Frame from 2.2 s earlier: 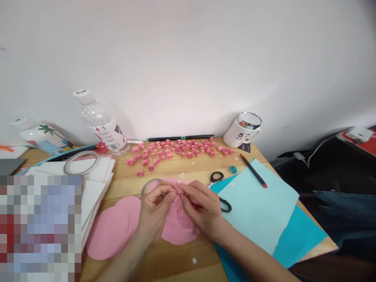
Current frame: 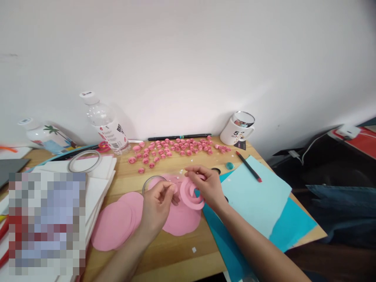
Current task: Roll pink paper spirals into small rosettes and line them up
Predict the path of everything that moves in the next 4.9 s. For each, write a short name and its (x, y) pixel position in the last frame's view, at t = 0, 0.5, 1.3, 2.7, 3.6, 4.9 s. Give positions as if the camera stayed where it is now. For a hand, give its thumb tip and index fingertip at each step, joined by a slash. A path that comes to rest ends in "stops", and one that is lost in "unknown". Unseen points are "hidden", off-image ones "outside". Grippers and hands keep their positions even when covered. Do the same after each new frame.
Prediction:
pink paper spiral: (191, 193) (183, 177) (183, 168) (168, 187) (172, 198) (174, 200)
left hand: (177, 186)/(177, 194) outside (177, 175)/(179, 170) (167, 171)/(170, 177) (175, 177)/(171, 183) (178, 184)/(175, 190)
right hand: (189, 173)/(186, 171) (189, 169)/(185, 167) (191, 168)/(190, 163) (177, 169)/(175, 169) (178, 175)/(176, 183) (176, 189)/(179, 182)

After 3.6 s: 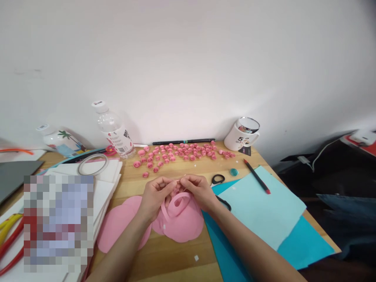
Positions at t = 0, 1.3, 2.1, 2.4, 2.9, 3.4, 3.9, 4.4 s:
pink paper spiral: (175, 204) (177, 205) (172, 201) (168, 205) (163, 208) (170, 203) stops
left hand: (178, 183)/(175, 188) (182, 190)/(178, 196) (173, 182)/(170, 188) (166, 176)/(165, 187) (167, 177)/(166, 191) (176, 181)/(173, 191) (177, 182)/(174, 189) (179, 184)/(174, 189)
right hand: (182, 180)/(180, 188) (180, 195)/(183, 188) (191, 177)/(187, 180) (190, 172)/(191, 178) (200, 179)/(192, 174) (186, 178)/(189, 181) (181, 184)/(178, 184) (180, 188)/(178, 187)

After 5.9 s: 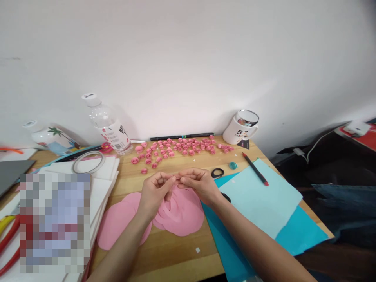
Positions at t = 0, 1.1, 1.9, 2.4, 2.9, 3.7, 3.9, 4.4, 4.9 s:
pink paper spiral: (171, 201) (172, 201) (169, 190) (169, 200) (170, 201) (169, 199) (171, 199) (173, 201) (173, 201)
left hand: (176, 178)/(173, 183) (177, 179)/(174, 183) (167, 178)/(172, 164) (176, 179)/(178, 181) (175, 178)/(176, 181) (175, 178)/(174, 180) (175, 179)/(174, 182) (176, 182)/(183, 181) (176, 180)/(179, 175)
right hand: (182, 181)/(180, 174) (181, 180)/(182, 174) (189, 172)/(194, 168) (182, 180)/(188, 173) (180, 187)/(182, 175) (181, 178)/(184, 173) (180, 181)/(184, 174) (179, 188)/(181, 175) (179, 188)/(183, 176)

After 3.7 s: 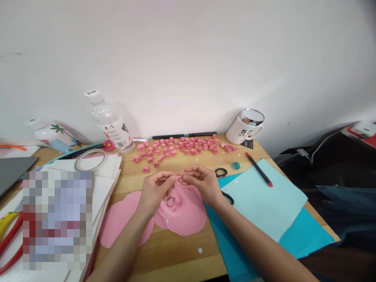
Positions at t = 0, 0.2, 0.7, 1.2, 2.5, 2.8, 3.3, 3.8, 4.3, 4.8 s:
pink paper spiral: (172, 198) (173, 198) (176, 201) (176, 201) (174, 206) (175, 203) (175, 201) (177, 198) (177, 197) (177, 194)
left hand: (178, 178)/(177, 179) (178, 178)/(177, 181) (179, 181)/(186, 181) (179, 179)/(182, 174) (187, 192)/(185, 178) (184, 183)/(171, 164) (180, 179)/(162, 160) (183, 180)/(170, 161) (182, 182)/(185, 181) (180, 178)/(183, 175)
right hand: (185, 177)/(187, 172) (183, 180)/(187, 173) (182, 188)/(184, 174) (182, 188)/(186, 176) (178, 210)/(191, 183) (179, 190)/(182, 184) (182, 184)/(176, 176) (187, 178)/(180, 176) (190, 173)/(188, 170) (189, 172)/(190, 169)

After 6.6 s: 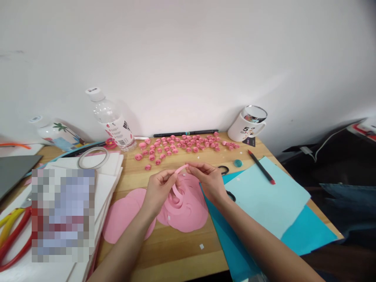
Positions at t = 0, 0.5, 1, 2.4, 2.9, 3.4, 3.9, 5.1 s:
left hand: (180, 175)/(180, 183) (179, 178)/(183, 183) (180, 175)/(181, 181) (182, 177)/(184, 180) (178, 174)/(179, 183) (183, 175)/(185, 175) stops

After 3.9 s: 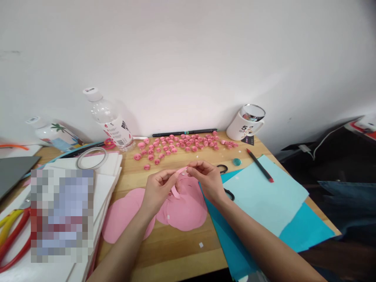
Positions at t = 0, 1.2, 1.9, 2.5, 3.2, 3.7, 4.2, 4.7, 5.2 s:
pink paper spiral: (177, 185) (177, 186) (178, 185) (188, 189) (183, 186) stops

